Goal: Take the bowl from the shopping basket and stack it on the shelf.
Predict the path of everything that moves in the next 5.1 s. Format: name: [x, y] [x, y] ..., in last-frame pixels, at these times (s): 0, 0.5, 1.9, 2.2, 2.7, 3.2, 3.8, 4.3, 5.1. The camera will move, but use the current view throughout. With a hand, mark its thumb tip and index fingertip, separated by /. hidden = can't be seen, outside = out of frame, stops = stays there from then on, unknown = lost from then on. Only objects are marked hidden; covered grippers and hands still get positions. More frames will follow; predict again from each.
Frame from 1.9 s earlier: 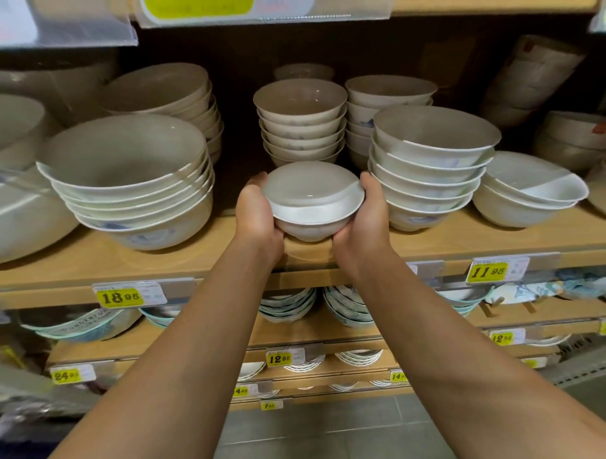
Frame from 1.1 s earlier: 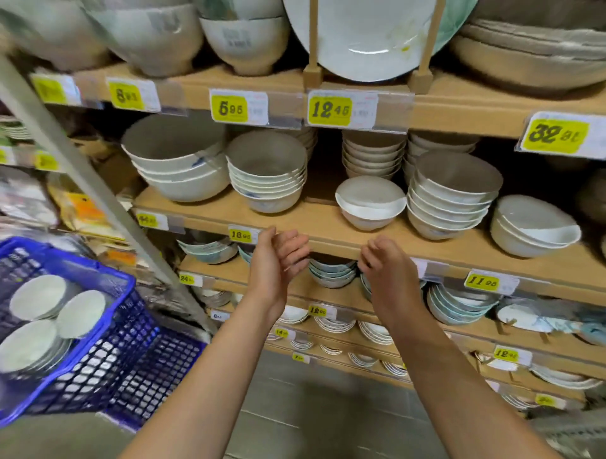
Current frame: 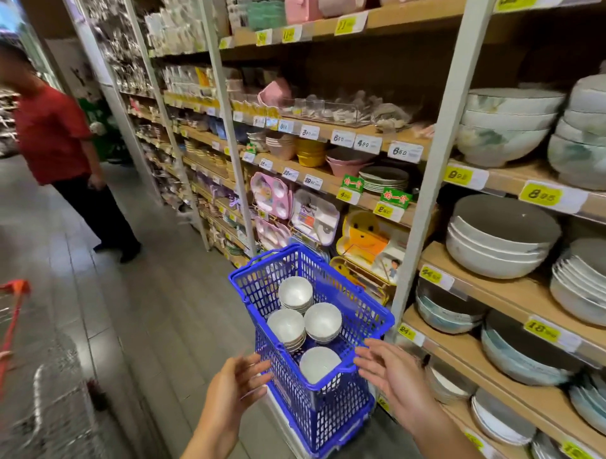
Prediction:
white ceramic bowl: [295, 292] [295, 292] [295, 281] [301, 259] [356, 289] outside outside outside outside
left hand: [242, 359]/[262, 362] [255, 298]/[265, 299] [288, 274]/[285, 274] [293, 254]/[294, 248] [348, 273]/[360, 273] [488, 405]/[512, 429] outside outside outside
right hand: [374, 345]/[363, 344] [327, 298]/[323, 299] [306, 287]/[311, 289] [313, 271]/[314, 270] [375, 299]/[372, 311] outside outside outside outside

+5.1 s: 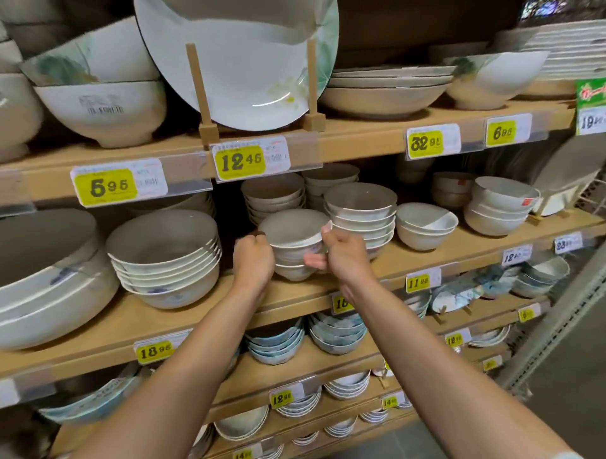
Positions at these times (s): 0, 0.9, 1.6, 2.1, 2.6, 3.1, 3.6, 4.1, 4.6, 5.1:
left hand: [257, 237]/[267, 247] [218, 258]/[241, 266] unknown
right hand: [324, 227]/[316, 237] [325, 241]/[326, 234] unknown

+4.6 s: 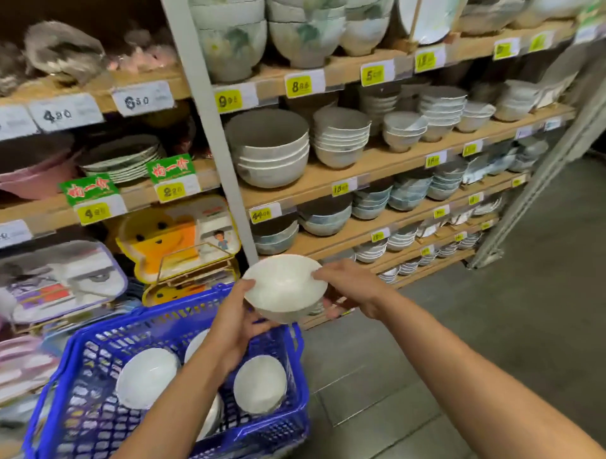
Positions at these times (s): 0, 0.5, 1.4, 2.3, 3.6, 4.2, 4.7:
white ceramic bowl: [284, 287] [435, 226] [433, 116] [404, 116] stops
left hand: [256, 282]/[264, 275] [408, 207]/[414, 211] [423, 114]/[419, 116] [385, 125]/[379, 134] [349, 173]/[364, 168] [235, 395]/[250, 376] [160, 411]/[173, 399]
right hand: [313, 274]/[310, 284] [486, 197]/[460, 216] [461, 109]/[451, 114] [427, 112]/[432, 119] [385, 147]/[381, 151] [279, 281]/[284, 292] [209, 321]/[218, 329]

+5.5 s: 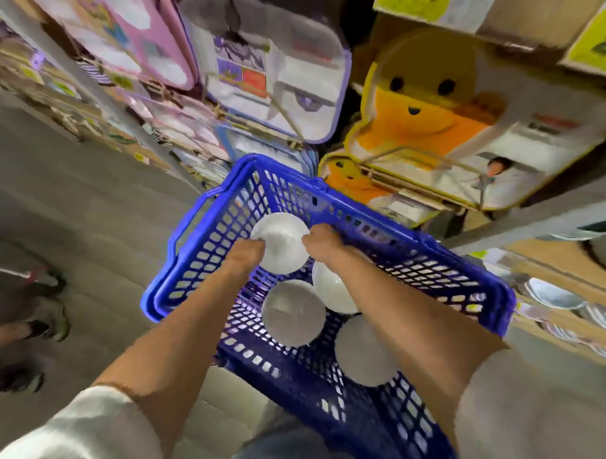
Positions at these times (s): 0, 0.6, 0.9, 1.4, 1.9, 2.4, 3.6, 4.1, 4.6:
white ceramic bowl: [280, 242] [279, 241] [281, 237] outside hidden hidden hidden hidden hidden
left hand: [264, 242]/[258, 249] [254, 235]/[254, 239] [247, 217]/[256, 221] [559, 410]/[595, 372] unknown
right hand: [306, 238]/[313, 239] [308, 233]/[312, 236] [325, 243]/[329, 246] outside unknown

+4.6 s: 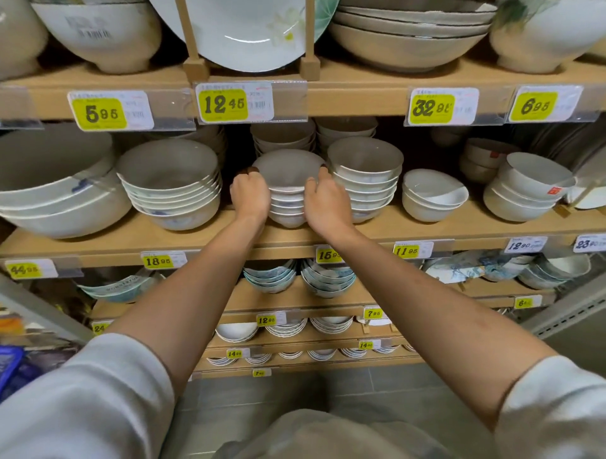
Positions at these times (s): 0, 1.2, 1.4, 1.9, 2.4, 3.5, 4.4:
white ceramic bowl: [289, 172] [287, 187] stops
left hand: [248, 175]/[254, 182] outside outside outside outside outside outside
right hand: [314, 176]/[316, 178] [123, 268]/[107, 278] outside outside outside outside outside

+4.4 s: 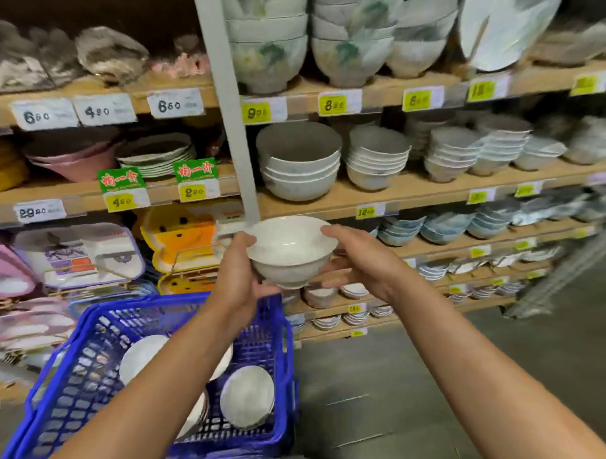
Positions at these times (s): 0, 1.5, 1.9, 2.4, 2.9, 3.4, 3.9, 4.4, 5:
white ceramic bowl: [290, 249] [502, 131] [491, 123] [477, 125] [471, 132] [479, 129] [501, 122] hidden hidden
left hand: [255, 241]/[271, 231] [484, 130]/[488, 127] [457, 126]/[471, 126] [459, 120]/[444, 130] [441, 137]/[435, 144] [448, 133]/[436, 142] [454, 173]/[452, 171] [385, 400]/[379, 373] outside
right hand: [319, 230]/[310, 237] [525, 130]/[517, 132] [508, 115]/[505, 122] [493, 122]/[484, 132] [487, 126]/[487, 140] [495, 131]/[492, 141] [494, 145]/[488, 142] [398, 258]/[389, 257] [282, 339]/[281, 344]

